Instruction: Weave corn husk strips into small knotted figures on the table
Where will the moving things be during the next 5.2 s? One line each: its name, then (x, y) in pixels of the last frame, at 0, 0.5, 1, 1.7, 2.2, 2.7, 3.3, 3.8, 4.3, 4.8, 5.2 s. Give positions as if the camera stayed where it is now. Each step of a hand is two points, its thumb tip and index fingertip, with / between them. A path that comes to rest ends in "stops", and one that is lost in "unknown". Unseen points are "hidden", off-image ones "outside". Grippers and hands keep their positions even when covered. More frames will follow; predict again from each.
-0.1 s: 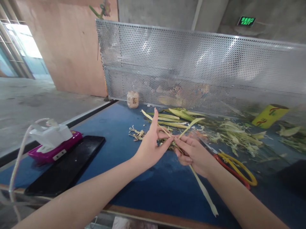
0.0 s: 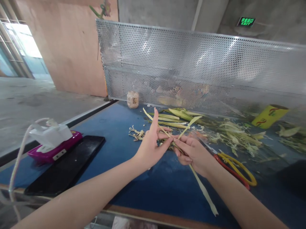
knotted corn husk strips: (175, 141) (174, 140) (174, 141) (177, 142) (173, 139) (173, 137) (171, 137) (171, 136) (170, 137) (169, 140) (169, 139)
left hand: (174, 137)/(154, 111) (171, 134)/(149, 111) (176, 142)/(154, 115) (178, 143)/(162, 118) (171, 135)/(154, 117) (170, 135)/(154, 117) (170, 137)/(157, 119) (171, 136)/(157, 115) (171, 137)/(154, 113) (169, 138)/(148, 113) (169, 138)/(149, 117)
right hand: (172, 139)/(174, 145) (173, 138)/(176, 146) (175, 136)/(174, 135) (183, 133)/(186, 139) (173, 142)/(173, 140) (176, 137)/(177, 133) (174, 146)/(168, 147) (175, 137)/(176, 138) (173, 137)/(174, 142) (170, 144)/(170, 140) (172, 147)/(168, 146)

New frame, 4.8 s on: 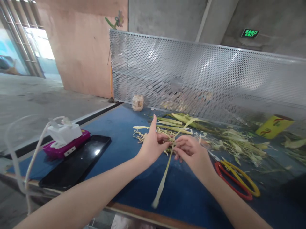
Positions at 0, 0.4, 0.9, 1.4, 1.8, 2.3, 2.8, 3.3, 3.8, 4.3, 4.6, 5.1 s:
knotted corn husk strips: (173, 143) (172, 142) (175, 147) (177, 147) (177, 147) (174, 144) (175, 146) (172, 146) (176, 147) stops
left hand: (173, 142)/(153, 117) (173, 142)/(154, 120) (177, 150)/(156, 122) (179, 149)/(158, 122) (179, 149)/(159, 122) (176, 144)/(156, 124) (177, 148)/(157, 128) (178, 148)/(158, 125) (175, 146)/(159, 123) (176, 148)/(160, 124) (175, 146)/(158, 123) (176, 148)/(162, 125)
right hand: (174, 148)/(174, 144) (176, 150)/(171, 150) (175, 146)/(180, 145) (175, 144)/(186, 141) (177, 143)/(186, 143) (182, 139)/(192, 141) (179, 143)/(183, 140) (178, 147)/(168, 142) (178, 141)/(176, 134) (200, 134)/(188, 135) (184, 144)/(190, 154) (178, 144)/(182, 152)

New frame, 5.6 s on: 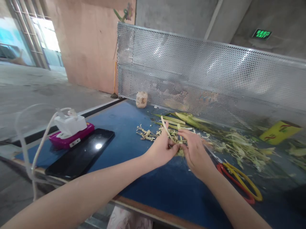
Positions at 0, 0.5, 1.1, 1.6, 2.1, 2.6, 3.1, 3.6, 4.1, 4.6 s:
knotted corn husk strips: (180, 146) (181, 145) (178, 144) (180, 144) (178, 143) (179, 144) (178, 144) (183, 143) (183, 143) (186, 148)
left hand: (179, 146)/(167, 123) (179, 141)/(164, 121) (177, 141)/(165, 122) (178, 141)/(165, 122) (173, 133)/(164, 119) (181, 141)/(163, 120) (179, 137)/(160, 119) (186, 147)/(168, 119) (180, 136)/(171, 118) (177, 134)/(171, 122)
right hand: (181, 145)/(176, 136) (184, 148)/(185, 127) (179, 148)/(173, 134) (180, 146)/(175, 138) (184, 151)/(185, 153) (176, 149)/(176, 156) (177, 151)/(178, 163) (184, 141)/(179, 140) (184, 143)/(180, 137) (185, 143)/(183, 144)

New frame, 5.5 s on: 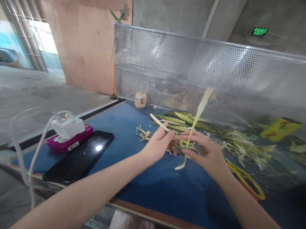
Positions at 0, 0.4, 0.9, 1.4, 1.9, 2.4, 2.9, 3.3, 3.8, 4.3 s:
knotted corn husk strips: (185, 144) (186, 146) (185, 141) (187, 145) (187, 145) (187, 144) (190, 141) (185, 142) (181, 140) (180, 138)
left hand: (175, 131)/(173, 120) (180, 135)/(176, 125) (182, 136)/(168, 115) (182, 138)/(174, 116) (182, 138)/(176, 119) (186, 148)/(166, 123) (187, 155)/(174, 130) (189, 153)/(171, 122) (184, 144)/(168, 117) (182, 138)/(169, 120)
right hand: (183, 149)/(180, 140) (185, 150)/(185, 144) (183, 144)/(184, 136) (188, 137)/(178, 142) (184, 142)/(180, 144) (185, 140)/(181, 143) (188, 141)/(186, 138) (184, 142)/(179, 133) (185, 141)/(182, 134) (187, 144)/(192, 156)

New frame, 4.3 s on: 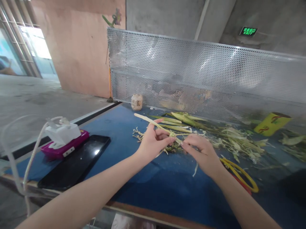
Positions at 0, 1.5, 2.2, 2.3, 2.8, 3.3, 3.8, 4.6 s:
knotted corn husk strips: (174, 137) (177, 145) (180, 142) (179, 143) (181, 144) (180, 147) (177, 147) (177, 144)
left hand: (176, 138)/(163, 121) (178, 137)/(175, 128) (179, 147)/(160, 121) (178, 148)/(158, 123) (182, 155)/(164, 131) (178, 139)/(165, 122) (174, 136)/(162, 120) (181, 149)/(168, 126)
right hand: (182, 143)/(186, 154) (174, 149)/(173, 144) (177, 144)/(176, 141) (175, 146)/(177, 142) (178, 142)/(177, 143) (176, 145)/(176, 149) (176, 145)/(177, 149) (176, 140)/(182, 130)

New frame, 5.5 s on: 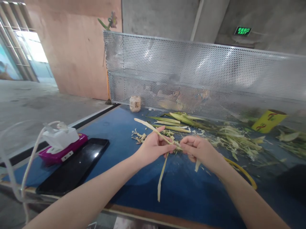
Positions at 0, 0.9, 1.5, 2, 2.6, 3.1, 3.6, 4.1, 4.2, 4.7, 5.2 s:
left hand: (177, 146)/(170, 126) (178, 147)/(163, 119) (177, 149)/(165, 125) (178, 153)/(171, 135) (177, 146)/(167, 129) (174, 138)/(159, 119) (177, 150)/(165, 127) (182, 155)/(175, 142) (182, 156)/(176, 144) (181, 150)/(165, 123) (182, 150)/(170, 126)
right hand: (179, 143)/(181, 149) (174, 147)/(173, 150) (174, 148)/(175, 147) (176, 144)/(175, 145) (176, 141)/(172, 145) (173, 144)/(173, 150) (178, 138)/(173, 144) (177, 142)/(177, 143) (176, 142)/(176, 142) (179, 139)/(170, 136) (180, 141)/(178, 144)

